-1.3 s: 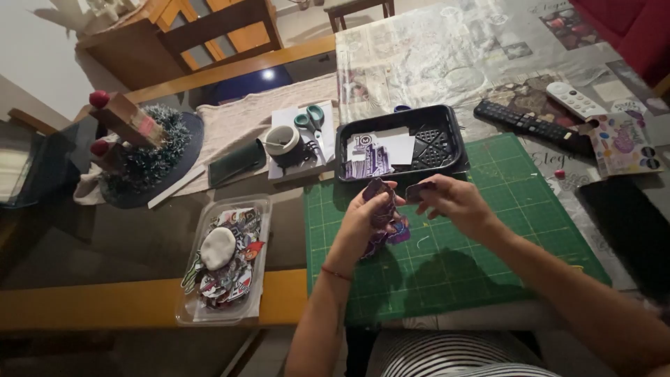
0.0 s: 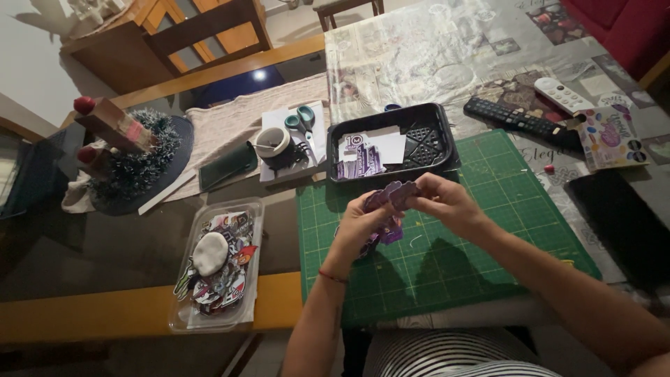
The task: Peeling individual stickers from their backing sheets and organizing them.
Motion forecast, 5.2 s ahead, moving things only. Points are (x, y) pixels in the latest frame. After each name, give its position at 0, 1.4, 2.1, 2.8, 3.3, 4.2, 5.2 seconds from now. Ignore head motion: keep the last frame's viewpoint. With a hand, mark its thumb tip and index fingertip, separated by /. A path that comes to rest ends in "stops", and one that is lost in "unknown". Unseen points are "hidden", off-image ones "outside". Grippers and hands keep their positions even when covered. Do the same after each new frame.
left hand: (401, 208)/(397, 204) (375, 199)/(385, 188) (383, 194)/(385, 191) (394, 202)/(396, 195) (402, 211)/(403, 204) (397, 202)/(402, 194) (402, 206)/(405, 198)
right hand: (408, 203)/(411, 196) (413, 193)/(415, 191) (413, 193)/(409, 194) (415, 200)/(413, 199) (417, 193)/(416, 188) (419, 190)/(416, 183) (414, 194)/(409, 192)

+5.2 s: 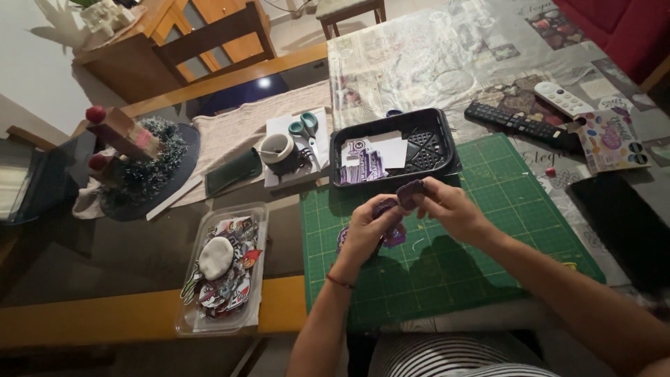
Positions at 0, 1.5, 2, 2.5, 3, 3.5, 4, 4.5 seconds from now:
small stack of dark purple stickers: (410, 193) (407, 200) (407, 197) (410, 193) (409, 198) (408, 203) (405, 212) (409, 206)
left hand: (403, 210)/(405, 203) (405, 207)/(406, 199) (401, 205)/(404, 199) (384, 194)/(392, 194) (375, 201)/(385, 187) (388, 201)/(388, 191) (395, 204)/(393, 189) (394, 205)/(399, 196)
right hand: (415, 199)/(410, 197) (408, 219)/(401, 185) (410, 205)/(408, 169) (418, 192)/(411, 191) (418, 196)/(408, 196) (414, 200)/(405, 198) (411, 208)/(402, 209) (417, 204)/(411, 205)

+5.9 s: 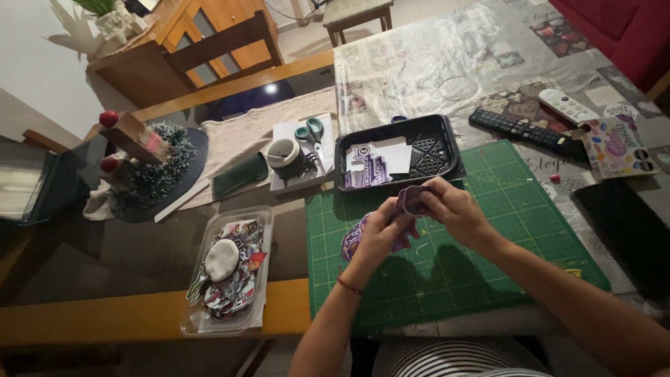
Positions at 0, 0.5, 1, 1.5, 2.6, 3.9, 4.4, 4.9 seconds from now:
bunch of purple stickers: (395, 217) (398, 217) (398, 217) (398, 217) (391, 213) (382, 206) (388, 210) (387, 200)
small stack of dark purple stickers: (415, 200) (417, 200) (417, 198) (415, 199) (423, 191) (410, 209) (414, 200) (426, 186)
left hand: (410, 214)/(414, 206) (412, 216)/(417, 207) (411, 216)/(417, 206) (411, 215)/(418, 210) (394, 203)/(404, 200) (399, 208)/(396, 199) (400, 210)/(404, 204) (392, 202)/(395, 197)
right hand: (423, 194)/(419, 195) (422, 198)/(421, 188) (423, 190)/(412, 183) (425, 196)/(418, 193) (428, 192)/(420, 191) (415, 210)/(407, 208) (423, 201)/(420, 200) (430, 193)/(423, 186)

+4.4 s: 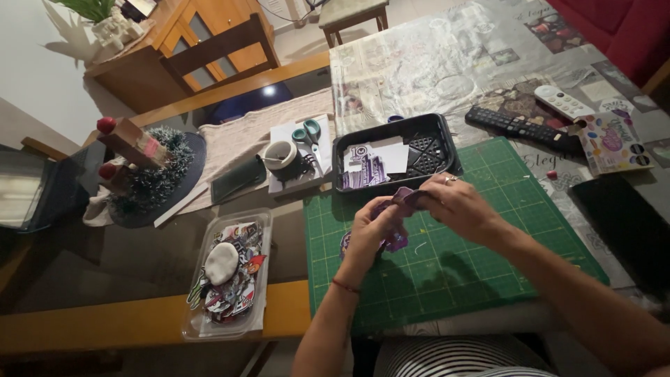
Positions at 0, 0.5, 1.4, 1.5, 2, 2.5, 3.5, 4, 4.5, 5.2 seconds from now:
small stack of dark purple stickers: (411, 199) (423, 185) (415, 194) (413, 194) (413, 196) (411, 197) (404, 203) (411, 203) stops
right hand: (420, 200)/(418, 198) (427, 191)/(420, 185) (420, 194)/(417, 191) (421, 197)/(418, 194) (415, 197)/(409, 189) (417, 202)/(407, 184) (417, 215)/(398, 187) (409, 226)/(404, 175) (414, 202)/(404, 196) (421, 201)/(417, 198)

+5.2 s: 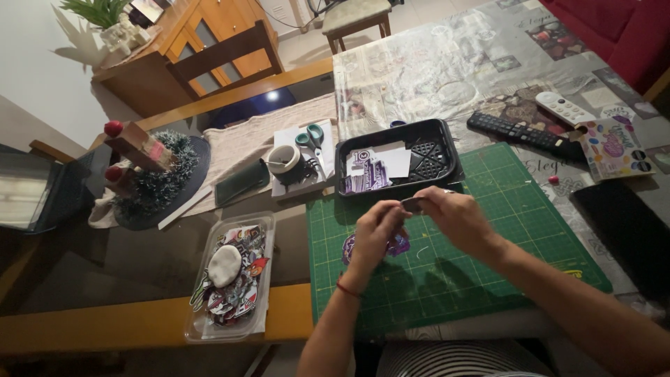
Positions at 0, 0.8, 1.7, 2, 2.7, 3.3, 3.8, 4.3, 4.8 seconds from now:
small stack of dark purple stickers: (411, 204) (413, 204) (408, 215) (409, 214) (424, 189) (410, 206) (413, 208) (414, 198) (415, 200)
left hand: (400, 210)/(405, 208) (390, 209)/(393, 197) (401, 215)/(402, 210) (401, 214)/(403, 209) (385, 204)/(388, 201) (394, 206)/(397, 204) (405, 218)/(405, 212) (405, 212)/(405, 207) (411, 215)/(412, 211)
right hand: (421, 205)/(417, 202) (422, 203)/(418, 200) (414, 211)/(409, 213) (415, 211)/(411, 213) (431, 192)/(424, 194) (412, 208)/(406, 208) (420, 211)/(418, 213) (426, 198)/(422, 191) (425, 202)/(415, 186)

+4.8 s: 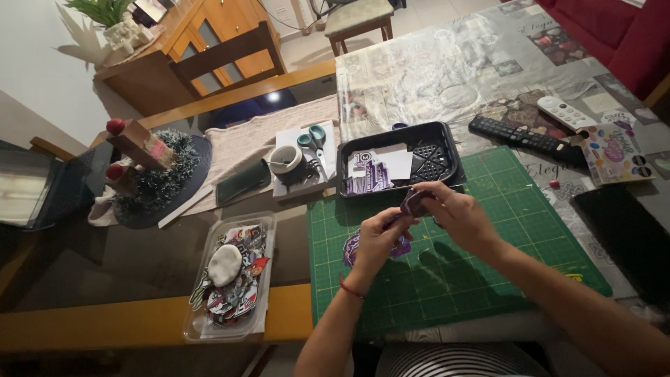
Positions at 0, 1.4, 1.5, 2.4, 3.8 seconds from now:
bunch of purple stickers: (396, 221) (388, 217) (388, 217) (386, 218) (378, 208)
left hand: (413, 218)/(414, 214) (404, 213)/(407, 210) (404, 213)/(407, 212) (402, 214)/(405, 211) (382, 210)/(387, 194)
right hand: (428, 205)/(417, 189) (422, 202)/(418, 201) (423, 202)/(417, 201) (422, 227)/(403, 194) (424, 205)/(418, 202)

